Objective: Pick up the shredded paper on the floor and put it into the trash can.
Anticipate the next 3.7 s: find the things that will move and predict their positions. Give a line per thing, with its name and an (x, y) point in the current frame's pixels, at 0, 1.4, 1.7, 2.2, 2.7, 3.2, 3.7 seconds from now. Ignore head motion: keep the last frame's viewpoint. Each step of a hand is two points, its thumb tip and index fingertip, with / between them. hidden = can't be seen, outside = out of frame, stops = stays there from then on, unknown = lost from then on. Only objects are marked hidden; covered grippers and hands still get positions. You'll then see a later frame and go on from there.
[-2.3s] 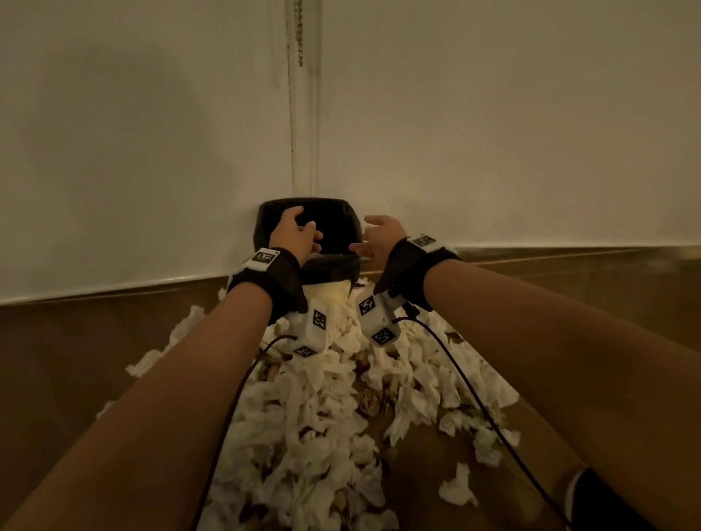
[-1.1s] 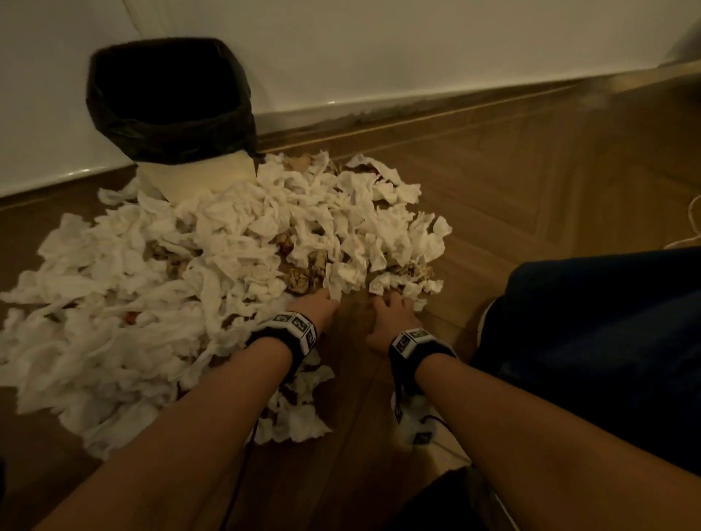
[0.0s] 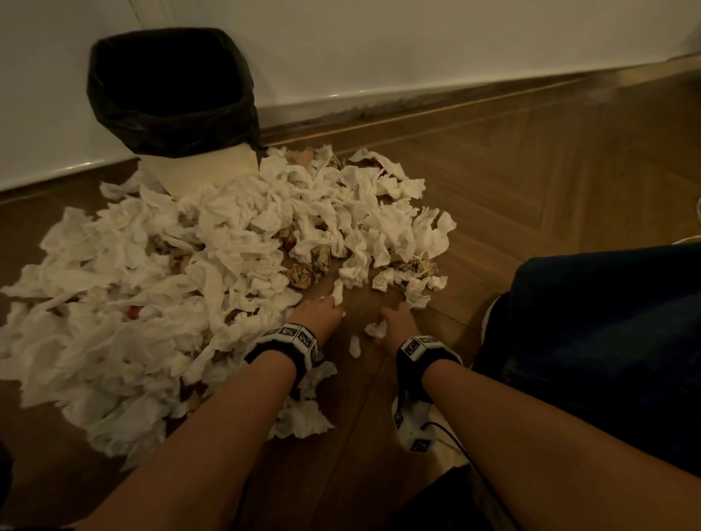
crumpled white paper scrap: (376, 328) (317, 126) (246, 42) (189, 33) hidden hidden hidden
white paper strip: (337, 292) (217, 107) (160, 51) (106, 22) hidden hidden hidden
left hand: (336, 315)/(336, 303) (221, 127)/(214, 92) (155, 49)/(159, 23) (121, 22)/(81, 0) (200, 90)/(200, 71) (350, 264)/(355, 262) (349, 361)/(356, 348)
right hand: (372, 334)/(378, 318) (308, 147)/(303, 142) (244, 71)/(251, 67) (200, 62)/(210, 45) (333, 133)/(325, 127) (418, 248)/(410, 249) (425, 274)/(435, 274)

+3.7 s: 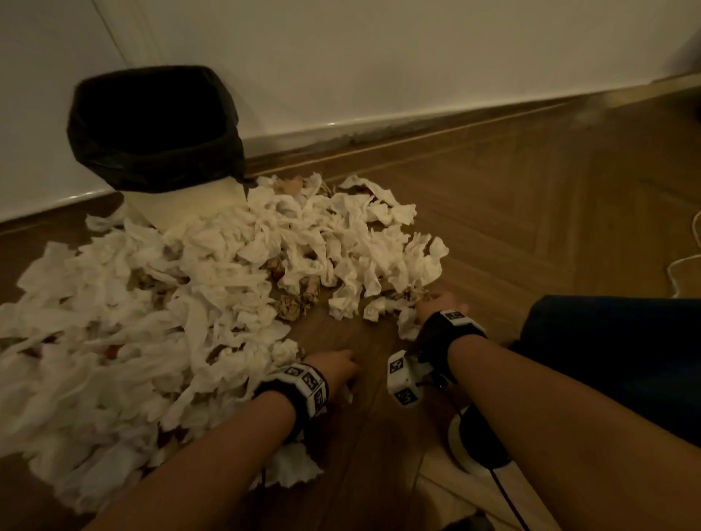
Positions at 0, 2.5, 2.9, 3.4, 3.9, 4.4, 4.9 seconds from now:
tiny white paper scrap: (348, 394) (99, 83) hidden hidden hidden hidden hidden
crumpled brown paper: (289, 308) (289, 308) (289, 308) (289, 308) (302, 297) (329, 289) (344, 258)
left hand: (341, 399)/(349, 383) (85, 72)/(90, 76) (89, 92)/(101, 82) (236, 256)/(244, 256) (273, 291)/(282, 291) (294, 320)/(298, 305) (312, 270)/(312, 253)
right hand: (419, 302)/(430, 302) (173, 37)/(206, 47) (159, 20)/(183, 68) (282, 234)/(280, 239) (309, 304)/(304, 285) (333, 294)/(332, 294) (346, 260)/(344, 243)

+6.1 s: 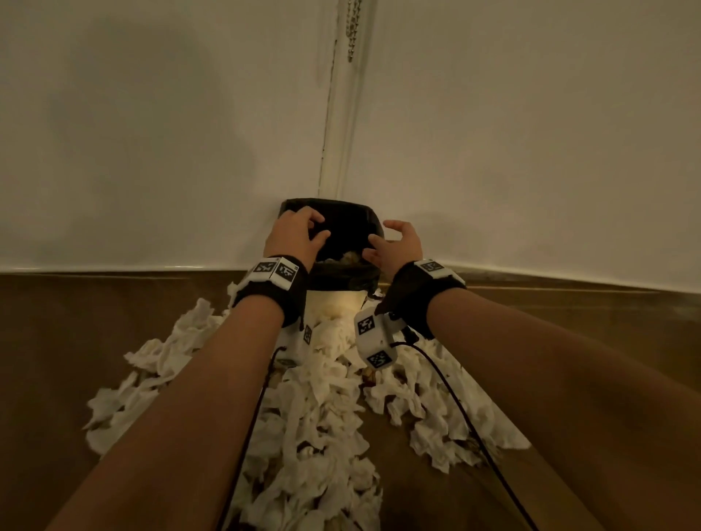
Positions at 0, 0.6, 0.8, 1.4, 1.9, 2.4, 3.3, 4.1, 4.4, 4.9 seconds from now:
white paper wad: hidden hidden hidden (379, 384) (376, 363) (340, 318) (344, 335) (353, 231) (377, 158) hidden
left hand: (327, 230)/(321, 220) (392, 329)/(397, 323) (382, 382)/(399, 372) (383, 407)/(388, 389) (382, 373)/(388, 358) (339, 328)/(343, 308) (348, 339)/(352, 327) (368, 223)/(389, 228) (421, 145)/(381, 202) (356, 133)/(363, 190)
right hand: (372, 237)/(383, 224) (439, 342)/(438, 340) (440, 381)/(435, 378) (450, 414)/(442, 410) (443, 414)/(439, 414) (384, 401)/(378, 394) (397, 397)/(398, 378) (456, 233)/(468, 225) (457, 170)/(460, 159) (459, 152)/(487, 187)

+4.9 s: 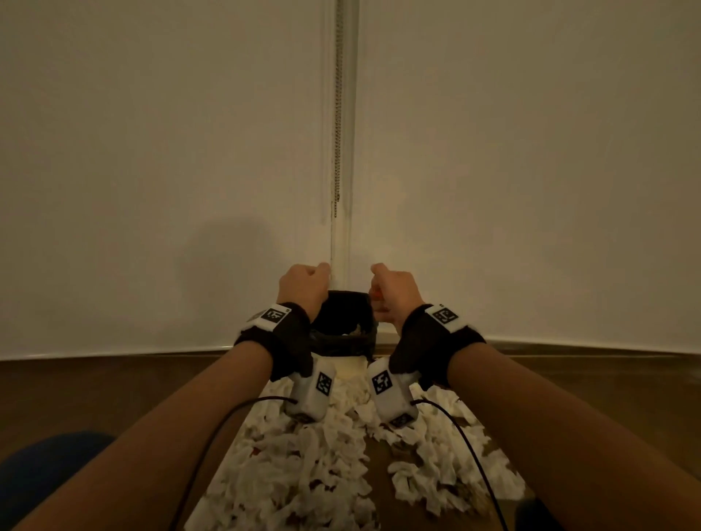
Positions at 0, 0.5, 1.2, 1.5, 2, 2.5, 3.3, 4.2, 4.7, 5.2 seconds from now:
white paper wad: hidden hidden hidden (323, 310) (332, 320) (341, 331) stops
small white paper shred: hidden hidden hidden hidden hidden hidden (420, 496) (402, 449) (397, 431) (391, 412)
left hand: (324, 266)/(325, 291) (319, 290)/(335, 277) (315, 307)/(323, 301) (325, 310)/(329, 303) (343, 314)/(326, 294) (359, 377)/(372, 380) (408, 489)/(407, 478) (399, 448)/(402, 449) (387, 452)/(395, 444) (388, 408)/(392, 410)
right hand: (372, 270)/(378, 286) (384, 297)/(383, 276) (392, 300)/(389, 302) (364, 323)/(358, 325) (363, 326)/(366, 310) (413, 367)/(408, 377) (461, 454)/(452, 456) (422, 499)/(439, 477) (435, 498)/(436, 495) (426, 414)/(421, 421)

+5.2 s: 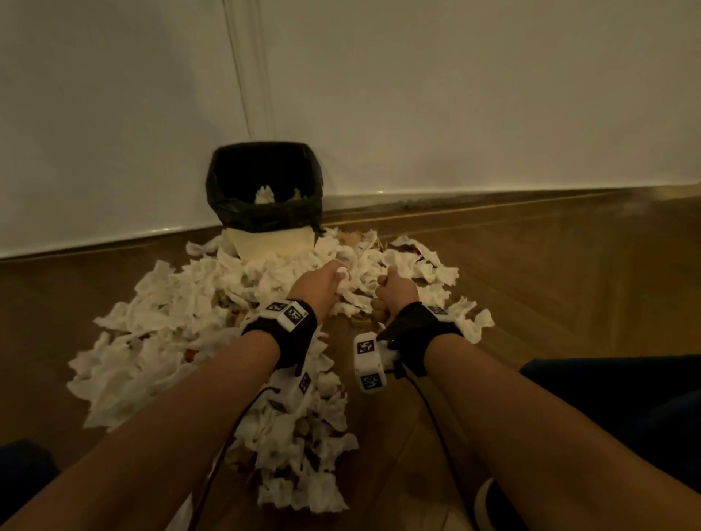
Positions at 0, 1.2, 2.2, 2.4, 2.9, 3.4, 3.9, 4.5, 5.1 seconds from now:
torn white paper piece: hidden hidden (378, 305) (374, 311) (378, 316) (370, 318) (366, 315) (334, 267) (260, 167)
left hand: (338, 269)/(342, 270) (235, 158)/(250, 152) (378, 343)/(384, 329) (369, 349)/(371, 337) (374, 326)/(372, 327) (374, 316)/(370, 302) (357, 309)/(364, 296) (333, 272)/(337, 245) (203, 29)/(215, 154)
right hand: (383, 267)/(378, 277) (329, 159)/(315, 173) (447, 300)/(441, 298) (449, 304)/(446, 305) (452, 333)/(456, 337) (427, 335)/(437, 327) (421, 336)/(422, 337) (370, 280)/(367, 283) (374, 8)/(335, 82)

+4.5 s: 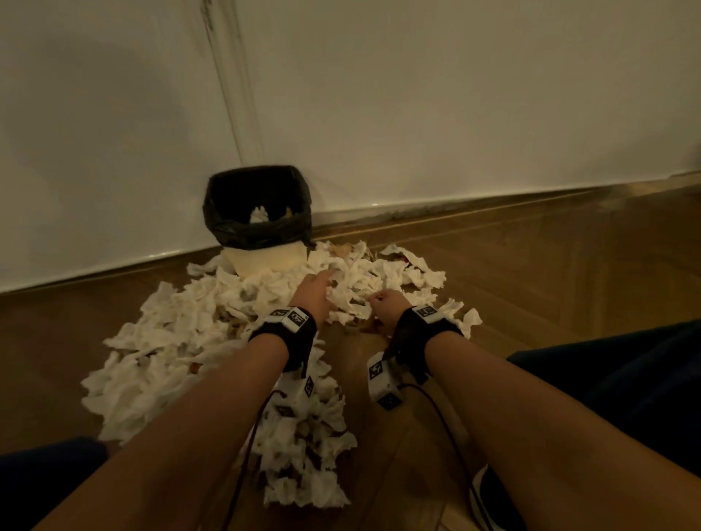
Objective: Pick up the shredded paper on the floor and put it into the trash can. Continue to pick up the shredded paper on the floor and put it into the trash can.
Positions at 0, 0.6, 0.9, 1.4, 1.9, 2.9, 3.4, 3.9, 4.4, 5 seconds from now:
torn white paper piece: (331, 291) (260, 208) (190, 127) (216, 180) (261, 213) stops
small brown paper wad: hidden hidden hidden (286, 150) (283, 202) hidden hidden hidden hidden hidden
bunch of white paper shreds: hidden hidden hidden hidden hidden (323, 487) (323, 487) (326, 498) (306, 460) (278, 436)
white paper shred: hidden hidden hidden hidden hidden hidden (335, 440) (328, 433) (333, 423) (335, 414)
left hand: (329, 295)/(331, 271) (214, 116)/(224, 204) (178, 123)/(186, 122) (199, 169)/(213, 161) (234, 187)/(219, 172) (292, 369)/(294, 366) (329, 490)/(323, 459) (333, 472)/(320, 458) (306, 456)/(312, 429) (264, 431)/(280, 410)
right hand: (363, 301)/(361, 304) (341, 91)/(315, 146) (307, 54)/(296, 99) (274, 152)/(271, 157) (291, 200)/(299, 183) (326, 337)/(326, 336) (328, 432)/(345, 444) (335, 452)/(327, 445) (339, 437)/(335, 428) (324, 397)/(331, 410)

